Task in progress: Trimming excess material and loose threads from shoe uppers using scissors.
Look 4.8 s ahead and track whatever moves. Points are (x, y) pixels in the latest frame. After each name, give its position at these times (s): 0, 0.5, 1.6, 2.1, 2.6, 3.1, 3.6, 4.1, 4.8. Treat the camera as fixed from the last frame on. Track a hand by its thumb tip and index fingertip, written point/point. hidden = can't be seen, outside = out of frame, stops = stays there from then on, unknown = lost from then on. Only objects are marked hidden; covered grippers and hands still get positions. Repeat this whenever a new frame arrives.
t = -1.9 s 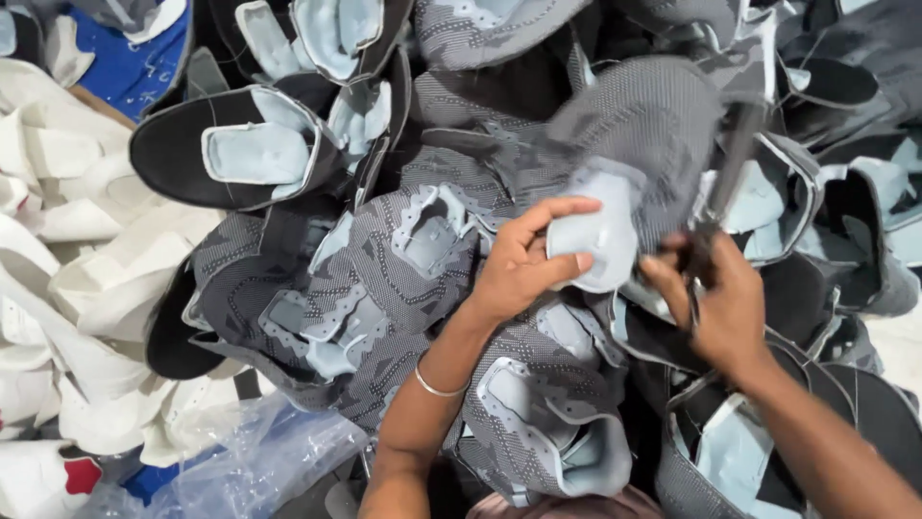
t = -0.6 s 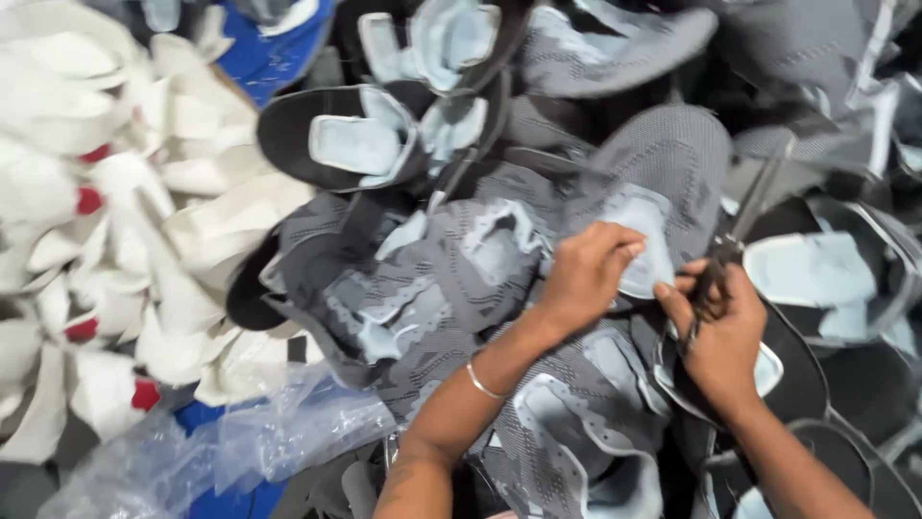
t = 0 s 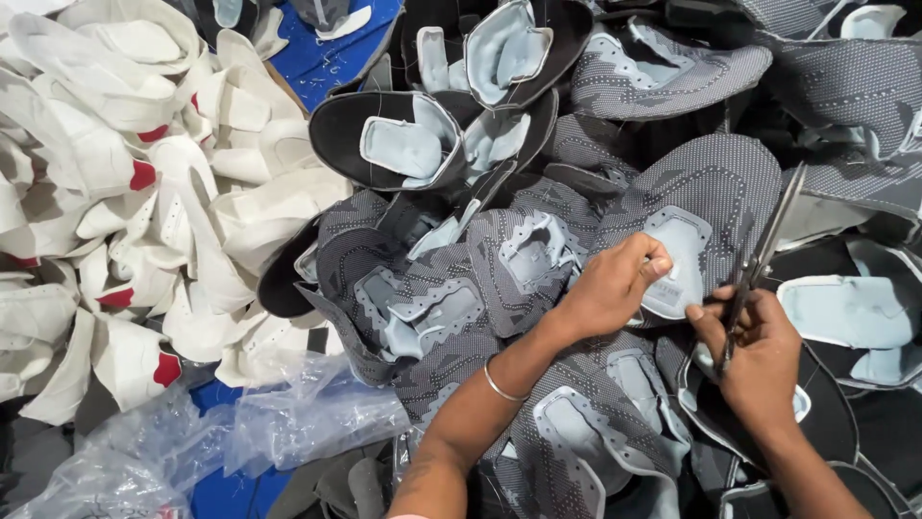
large metal scissors: (751, 274) (708, 391) (697, 389) (685, 373) (824, 306) (843, 281) (841, 377) (864, 339) (763, 332)
grey knit shoe upper: (691, 223) (703, 234) (699, 234) (705, 239) (751, 261) (735, 283) (787, 304) (661, 323) (655, 304)
left hand: (665, 263)/(657, 258) (666, 271)/(659, 269) (666, 288)/(671, 277) (669, 281)/(663, 276) (663, 283)/(672, 252) (679, 321)/(705, 285) (712, 349)/(721, 296) (659, 324)/(669, 315) (615, 321)/(582, 260)
right hand: (694, 315)/(717, 298) (765, 442)/(686, 429) (754, 439)/(679, 433) (702, 423)/(660, 417) (729, 342)/(757, 289) (773, 328)/(752, 277) (712, 400)/(726, 352) (777, 368)/(806, 342) (697, 373)/(723, 355)

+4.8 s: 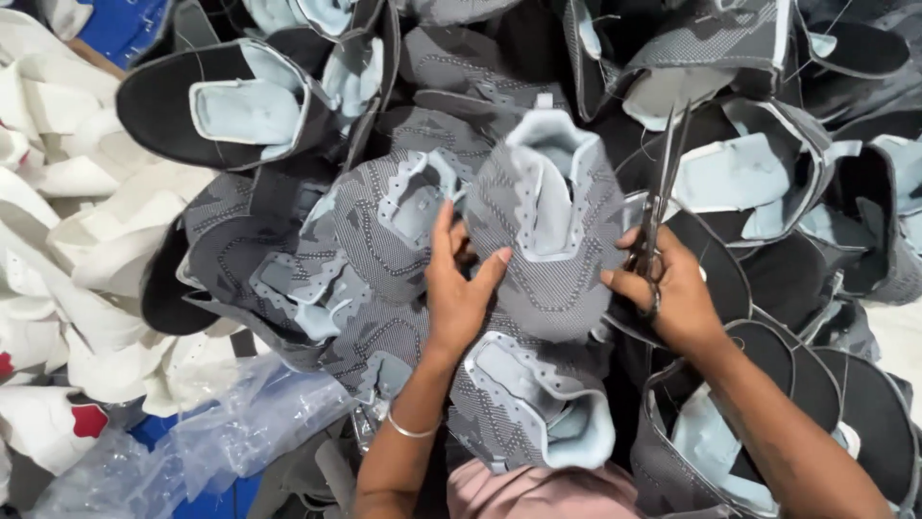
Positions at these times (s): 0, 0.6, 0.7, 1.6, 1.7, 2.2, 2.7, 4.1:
large metal scissors: (653, 216) (752, 205) (705, 217) (734, 258) (816, 202) (762, 115) (837, 102) (860, 75)
grey knit shoe upper: (547, 223) (584, 155) (586, 175) (560, 169) (541, 146) outside (674, 127) (697, 195)
left hand: (512, 256)/(464, 203) (541, 232)/(545, 185) (556, 232)/(549, 177) (535, 241)/(504, 180) (531, 218)/(493, 148) (498, 186)/(475, 137) (628, 188)/(582, 124) (628, 213)/(679, 204)
right hand: (605, 277)/(624, 250) (652, 248)/(688, 222) (645, 259)/(669, 235) (688, 276)/(709, 256) (717, 238)/(740, 227) (676, 169)/(703, 123) (747, 166)/(740, 113) (839, 193)/(801, 144)

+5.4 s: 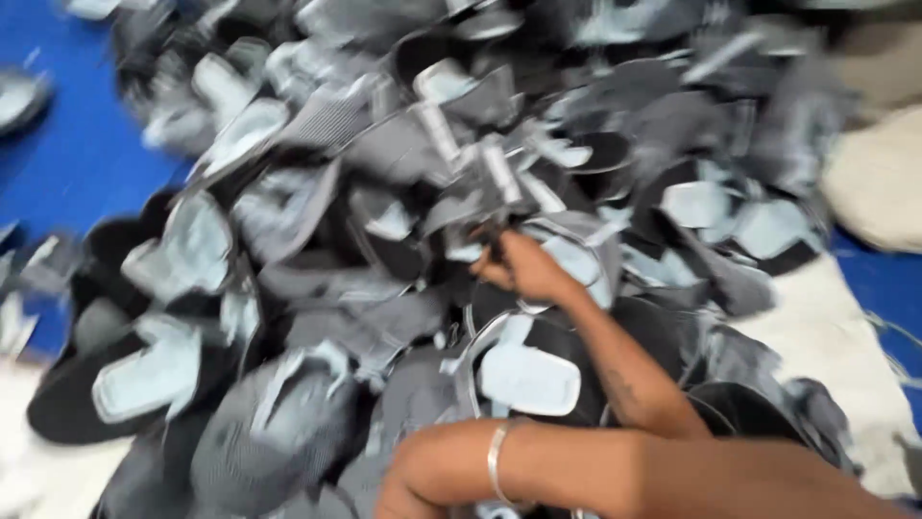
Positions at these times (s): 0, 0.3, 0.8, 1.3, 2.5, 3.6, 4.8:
large metal scissors: (493, 238) (488, 226) (467, 222) (454, 221) (448, 202) (291, 325) (404, 234)
grey knit shoe upper: (242, 141) (242, 141) (217, 146) (92, 177) (155, 270) (155, 347) (190, 330)
grey knit shoe upper: (329, 115) (329, 115) (329, 115) (329, 115) (262, 144) (241, 205) (241, 205)
left hand: (794, 428)/(810, 405) (369, 283)/(388, 272) (216, 209)/(211, 200) (138, 218)/(128, 205) (64, 322)/(36, 287) (74, 425)/(102, 421) (400, 382)/(390, 352)
right hand: (481, 272)/(472, 242) (465, 276)/(460, 244) (448, 270)/(447, 241) (439, 265)/(438, 239) (447, 265)/(433, 244) (307, 350)/(299, 359) (412, 306)/(403, 267)

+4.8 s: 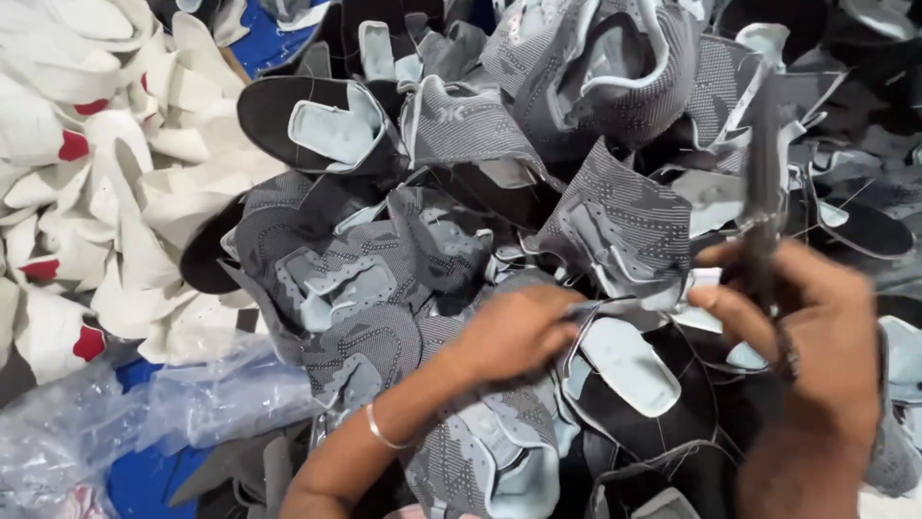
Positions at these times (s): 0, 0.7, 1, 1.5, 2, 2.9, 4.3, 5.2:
large metal scissors: (761, 231) (596, 272) (594, 200) (620, 280) (569, 239) (578, 256) (767, 432) (675, 412)
grey knit shoe upper: (473, 137) (473, 137) (473, 137) (477, 114) (491, 109) (507, 134) (503, 99) (503, 99)
grey knit shoe upper: (619, 231) (606, 208) (616, 195) (600, 191) (600, 191) (600, 191) (622, 272) (629, 300)
left hand: (573, 335)/(579, 301) (588, 254)/(579, 184) (587, 284)/(570, 193) (528, 193)/(530, 167) (527, 193)/(521, 159) (562, 241)/(563, 246) (572, 340)/(600, 323) (626, 320)/(610, 310)
right hand: (694, 298)/(713, 255) (624, 297)/(572, 311) (611, 218)/(578, 236) (627, 296)/(603, 309) (583, 249)/(552, 268) (609, 247)/(563, 282) (733, 475)/(722, 453) (673, 452)/(706, 444)

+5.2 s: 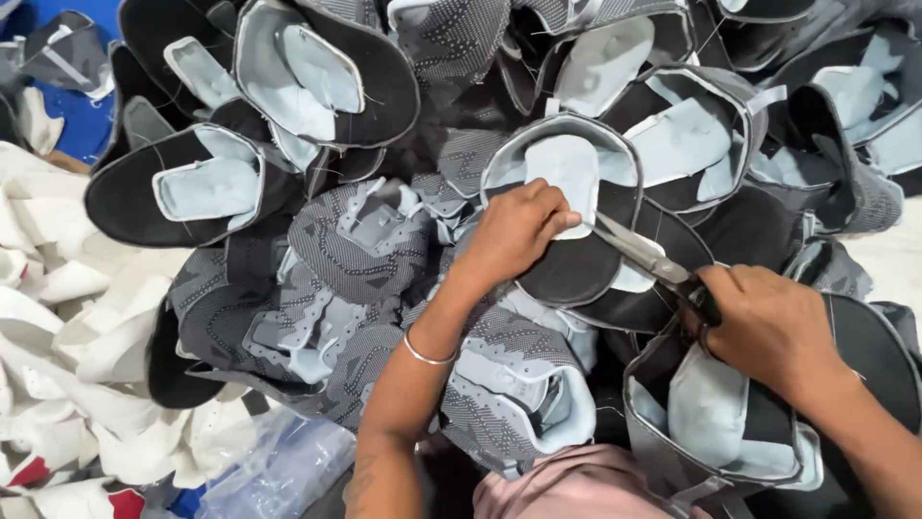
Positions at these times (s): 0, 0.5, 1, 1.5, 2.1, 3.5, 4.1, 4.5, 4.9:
large metal scissors: (670, 271) (640, 268) (637, 266) (628, 269) (674, 259) (616, 239) (613, 255) (639, 239) (627, 249)
left hand: (578, 218)/(559, 215) (560, 201)/(549, 204) (532, 216)/(525, 211) (537, 218)/(532, 215) (586, 192)/(585, 153) (562, 166)/(554, 168) (531, 151)/(530, 162) stops
right hand: (685, 310)/(711, 287) (687, 300)/(676, 276) (668, 298)/(680, 281) (668, 293)/(664, 270) (673, 299)/(689, 275) (671, 241)/(621, 291) (636, 273)/(615, 303) (677, 242)/(639, 286) (663, 261)/(625, 289)

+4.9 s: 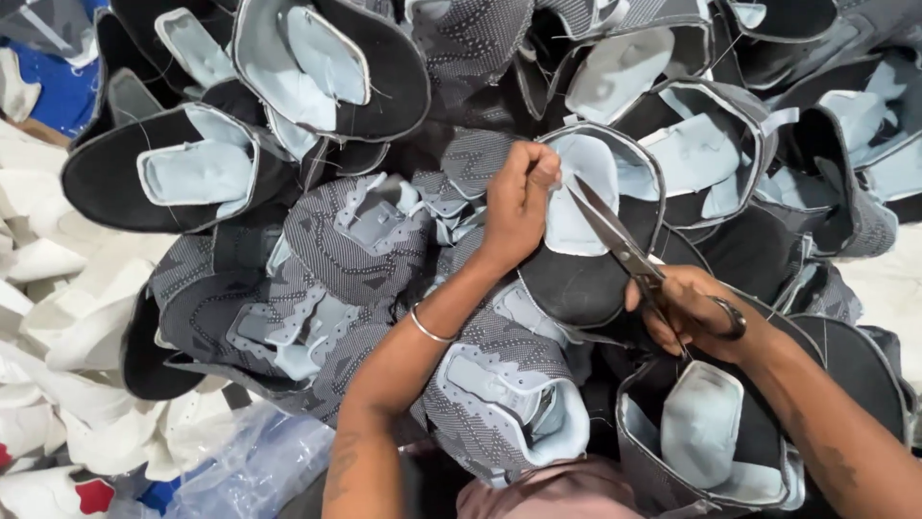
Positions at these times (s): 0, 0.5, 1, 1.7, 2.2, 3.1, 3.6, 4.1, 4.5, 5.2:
large metal scissors: (638, 265) (642, 249) (680, 331) (631, 315) (599, 325) (625, 319) (634, 314) (631, 319) (615, 310) (606, 312)
grey knit shoe upper: (583, 219) (580, 212) (529, 239) (512, 247) (510, 250) (532, 245) (546, 242) stops
left hand: (551, 157)/(550, 163) (546, 155)/(534, 129) (532, 209)/(556, 169) (551, 241)/(543, 239) (539, 240)/(527, 236) (523, 221)/(525, 224) (569, 257)/(573, 224) (559, 231)/(552, 227) (564, 233)/(551, 228) (468, 154)/(469, 141)
right hand: (676, 282)/(632, 305) (650, 283)/(637, 295) (671, 403)/(674, 380) (659, 348)/(634, 371) (636, 345)/(600, 381) (664, 351)/(640, 374) (684, 332)/(635, 351) (684, 334)/(631, 361) (667, 324)/(617, 360) (636, 334)/(609, 361)

